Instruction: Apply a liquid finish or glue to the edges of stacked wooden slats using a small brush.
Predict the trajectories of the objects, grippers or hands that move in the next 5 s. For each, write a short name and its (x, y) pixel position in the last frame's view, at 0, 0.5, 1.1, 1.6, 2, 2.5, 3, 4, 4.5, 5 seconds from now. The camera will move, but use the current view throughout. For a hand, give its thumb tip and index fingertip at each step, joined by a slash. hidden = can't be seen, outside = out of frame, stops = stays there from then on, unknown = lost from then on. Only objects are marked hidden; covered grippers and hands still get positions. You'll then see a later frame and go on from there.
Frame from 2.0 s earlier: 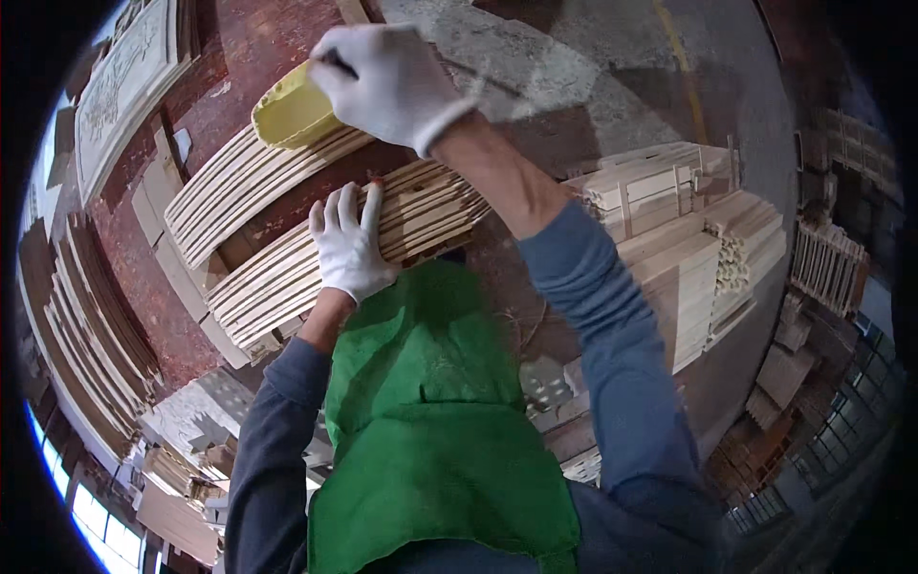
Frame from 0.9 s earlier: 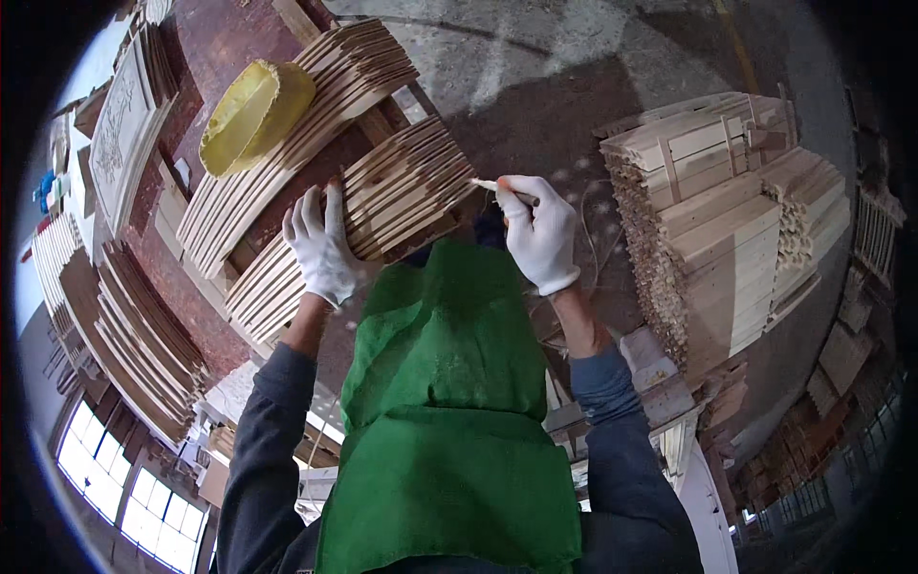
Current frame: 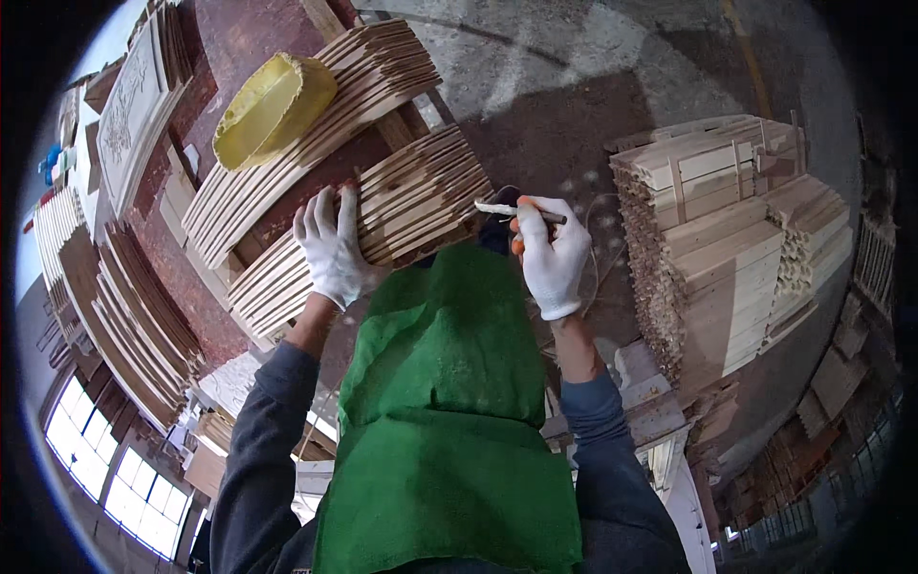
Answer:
small brush: (518, 212) (529, 200) (520, 190) (515, 200) (524, 183) (530, 159) (545, 166) (543, 202) (509, 159) (524, 162)
right hand: (526, 208)/(521, 201) (540, 199)/(535, 195) (535, 182)/(533, 178) (527, 196)/(522, 191) (552, 166)/(545, 169) (538, 142)/(536, 152) (567, 153)/(561, 160) (572, 201)/(557, 195) (517, 135)/(514, 149) (524, 146)/(524, 156)

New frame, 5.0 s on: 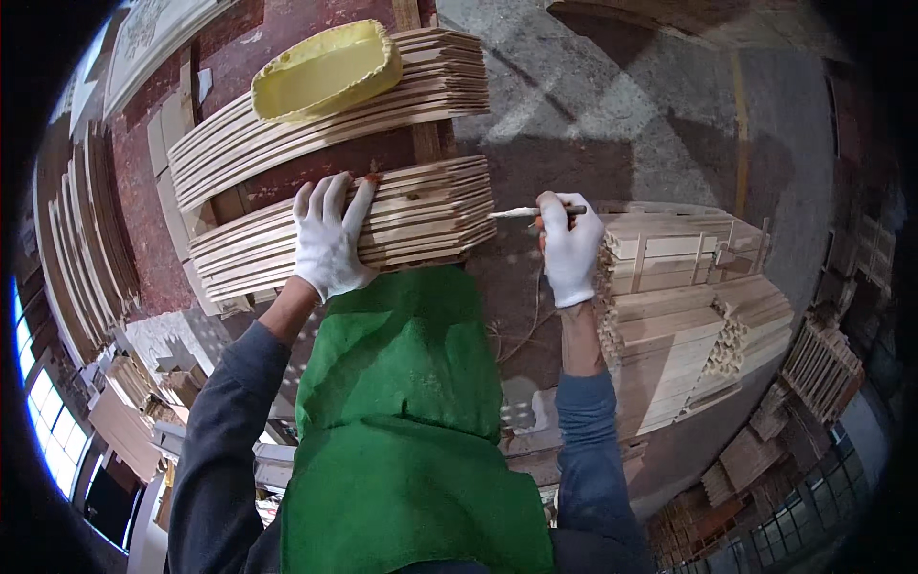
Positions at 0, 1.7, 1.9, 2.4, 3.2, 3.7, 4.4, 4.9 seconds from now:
small brush: (535, 212) (516, 248) (530, 247) (508, 264) (490, 273) (526, 230) (522, 223) (508, 226)
right hand: (541, 199)/(535, 206) (525, 238)/(519, 239) (537, 246)/(533, 242) (510, 261)/(508, 253) (502, 275)/(507, 269) (521, 236)/(524, 228) (510, 229)/(515, 220) (523, 218)/(526, 210)

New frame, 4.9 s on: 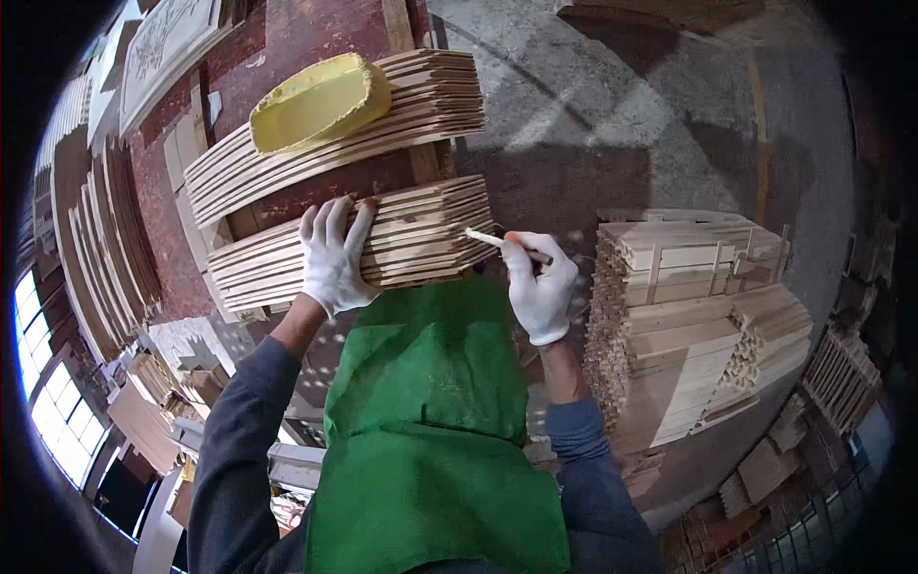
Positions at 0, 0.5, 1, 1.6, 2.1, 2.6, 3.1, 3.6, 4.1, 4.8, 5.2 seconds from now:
small brush: (506, 245) (526, 222) (512, 220) (511, 206) (522, 195) (503, 205) (513, 215) (513, 188) (513, 188) (412, 112) (396, 94)
left hand: (385, 274)/(367, 201) (378, 273)/(372, 200) (381, 276)/(375, 202) (382, 276)/(372, 201) (381, 276)/(376, 202) (378, 273)/(374, 202) (378, 273)/(374, 202) (379, 272)/(374, 200) (383, 278)/(382, 204) (396, 269)/(382, 198) (341, 151)/(296, 85)
right hand: (521, 238)/(524, 229) (531, 222)/(530, 217) (535, 219)/(532, 221) (533, 201)/(530, 201) (552, 180)/(545, 189) (543, 197)/(531, 203) (556, 208)/(542, 208) (537, 169)/(534, 172) (544, 181)/(541, 184) (482, 110)/(472, 105) (432, 87)/(439, 82)

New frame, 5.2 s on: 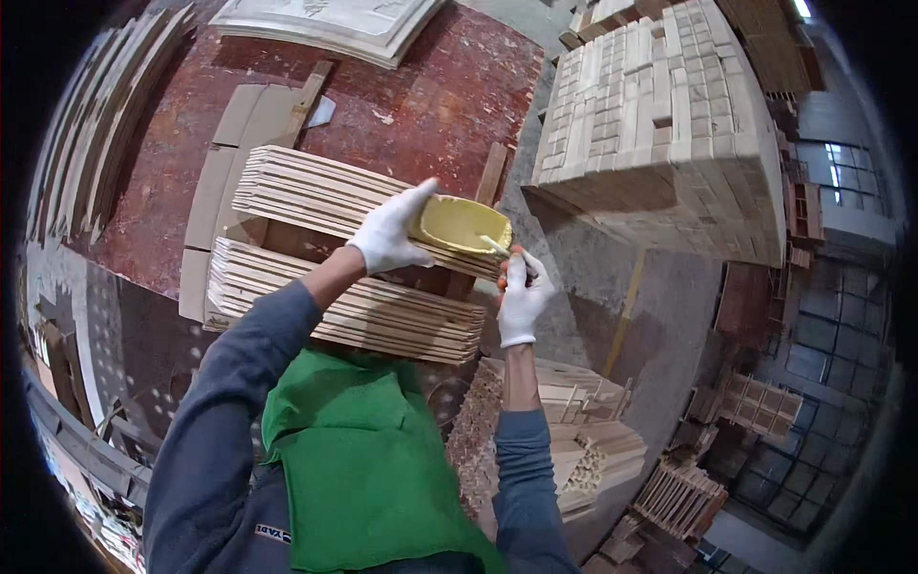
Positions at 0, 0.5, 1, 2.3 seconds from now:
small brush: (503, 251) (478, 208) (171, 124) (156, 138)
yellow plastic glue tub: (462, 227) (426, 188) (155, 156) (145, 172)
stack of curved wooden slats: (344, 304) (344, 304) (336, 302) (340, 263)
left hand: (425, 250)/(430, 182) (402, 212)/(402, 172) (167, 179)/(144, 168) (357, 307)/(333, 302)
right hand: (517, 257)/(514, 252) (532, 322)/(552, 306) (444, 336)/(456, 317) (398, 306)/(396, 259)

